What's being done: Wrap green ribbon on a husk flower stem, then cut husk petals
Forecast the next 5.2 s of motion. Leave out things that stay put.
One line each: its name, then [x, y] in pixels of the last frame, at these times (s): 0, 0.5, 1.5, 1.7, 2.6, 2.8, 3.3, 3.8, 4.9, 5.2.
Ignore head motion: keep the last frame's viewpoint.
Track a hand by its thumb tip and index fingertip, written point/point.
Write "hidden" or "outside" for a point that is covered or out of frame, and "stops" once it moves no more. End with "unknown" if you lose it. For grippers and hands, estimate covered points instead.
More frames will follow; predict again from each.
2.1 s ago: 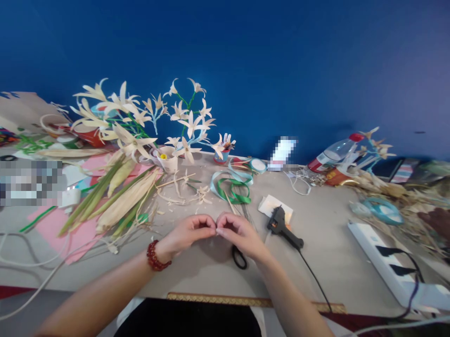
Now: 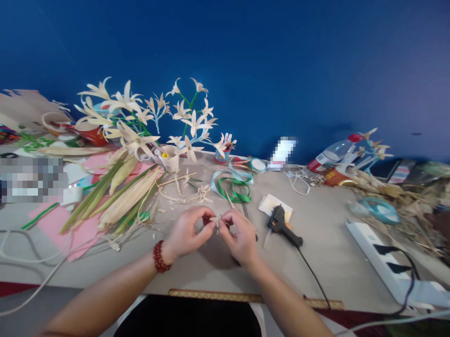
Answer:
left hand: [211, 220]/[213, 221] [210, 218]/[212, 219] [212, 223]/[210, 230] [210, 222]/[209, 229] [209, 220]/[207, 227] [210, 221]/[208, 229] [209, 219]/[206, 227] [210, 226]/[205, 231] [215, 225]/[211, 228] [213, 221]/[214, 224]
right hand: [222, 223]/[223, 229] [225, 220]/[225, 227] [219, 223]/[217, 224] [228, 217]/[227, 222] [224, 221]/[222, 224] [220, 224]/[219, 223] [227, 223]/[222, 213] [220, 230]/[215, 225] [220, 222]/[223, 224] [222, 219]/[224, 222]

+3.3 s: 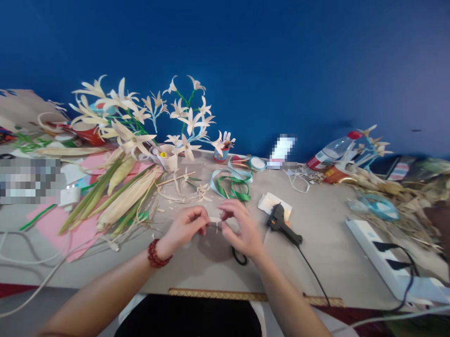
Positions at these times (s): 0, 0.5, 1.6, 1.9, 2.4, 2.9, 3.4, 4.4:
curled corn husk petal: [214, 220] [212, 226] [216, 226] [217, 224] [219, 231] [219, 228] [217, 226] [215, 207]
left hand: [207, 218]/[205, 226] [208, 225]/[203, 230] [213, 224]/[210, 227] [212, 220]/[212, 223] [217, 229]/[212, 232] [216, 228]/[212, 230] [215, 226]/[211, 229] [210, 221]/[213, 222]
right hand: [226, 222]/[220, 212] [219, 229]/[214, 224] [219, 221]/[221, 223] [220, 218]/[223, 221] [221, 228]/[222, 230] [220, 229]/[222, 230] [222, 222]/[225, 224] [227, 206]/[224, 205]

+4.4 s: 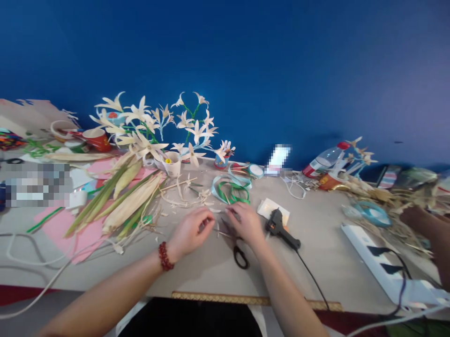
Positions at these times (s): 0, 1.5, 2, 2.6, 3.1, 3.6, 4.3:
wooden stick: [227, 199] [244, 228] [249, 220] [245, 227] stops
left hand: [213, 224]/[216, 225] [183, 201]/[186, 201] [181, 205]/[185, 205] [194, 237]/[205, 239] [177, 228]/[181, 225] [204, 239]/[202, 249] [208, 233]/[206, 240]
right hand: [228, 210]/[225, 210] [240, 205]/[236, 208] [234, 210]/[231, 214] [203, 243]/[206, 245] [204, 250]/[209, 254] [230, 246]/[227, 243] [245, 254]/[247, 249]

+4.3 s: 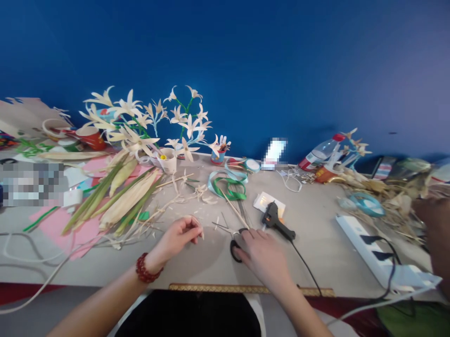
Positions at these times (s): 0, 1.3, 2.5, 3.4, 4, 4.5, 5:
black-handled scissors: [233, 235] [217, 243] [208, 241] [209, 241] [214, 239] [217, 218] [223, 208]
narrow corn husk strip: [200, 230] [211, 242] [202, 214] [201, 215] [201, 217] [208, 222] [210, 227]
left hand: [204, 227]/[202, 233] [215, 238]/[214, 244] [200, 212]/[198, 215] [202, 215]/[199, 213] [204, 218]/[201, 210] [207, 236]/[211, 221] [207, 230]/[206, 237]
right hand: [241, 247]/[243, 241] [221, 253]/[223, 249] [210, 257]/[213, 251] [209, 253]/[214, 251] [210, 251]/[219, 249] [207, 230]/[219, 222] [212, 219]/[222, 216]

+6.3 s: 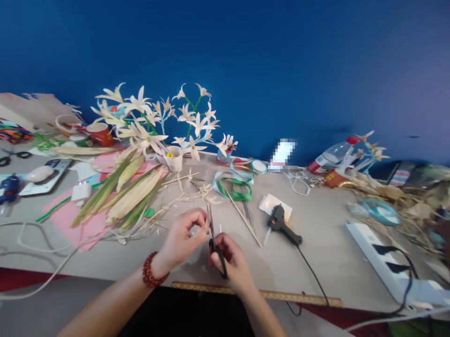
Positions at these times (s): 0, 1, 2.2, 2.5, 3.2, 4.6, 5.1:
black-handled scissors: [214, 240] [214, 242] [215, 233] [214, 226] [228, 214] [217, 239] [216, 239]
narrow corn husk strip: [207, 223] [205, 224] [190, 241] [201, 243] [211, 223] [205, 217] [205, 218]
left hand: [206, 227]/[204, 234] [208, 227]/[201, 235] [188, 243]/[181, 250] [192, 245]/[194, 248] [209, 215]/[208, 223] [208, 216]/[206, 224] [206, 221]/[206, 230]
right hand: [212, 253]/[216, 252] [210, 254]/[218, 255] [202, 252]/[215, 242] [203, 244]/[214, 231] [216, 227]/[223, 226] [214, 252]/[223, 250] [213, 256]/[222, 249]

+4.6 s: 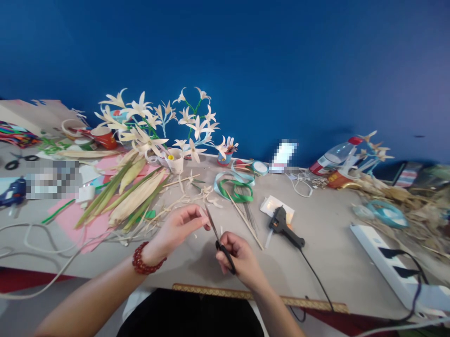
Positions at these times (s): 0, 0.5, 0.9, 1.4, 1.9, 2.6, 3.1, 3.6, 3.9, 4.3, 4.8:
black-handled scissors: [218, 241] [217, 240] [216, 240] [216, 240] [214, 241] [218, 218] [221, 217] [229, 209] [217, 231] stops
narrow corn husk strip: [205, 219] [205, 220] [205, 223] [204, 224] [200, 227] [207, 234] [207, 229] [210, 221] [208, 214] stops
left hand: [208, 218]/[206, 226] [206, 223]/[207, 231] [206, 223]/[205, 233] [205, 225]/[205, 234] [201, 227]/[200, 237] [201, 240]/[204, 244] [201, 230]/[203, 233] [210, 216]/[209, 221] stops
right hand: [215, 254]/[224, 252] [213, 258]/[223, 251] [213, 256]/[223, 251] [213, 256]/[222, 251] [211, 257]/[224, 251] [211, 235]/[219, 224] [214, 231]/[222, 221] [217, 220]/[226, 219] [217, 245]/[222, 241] stops

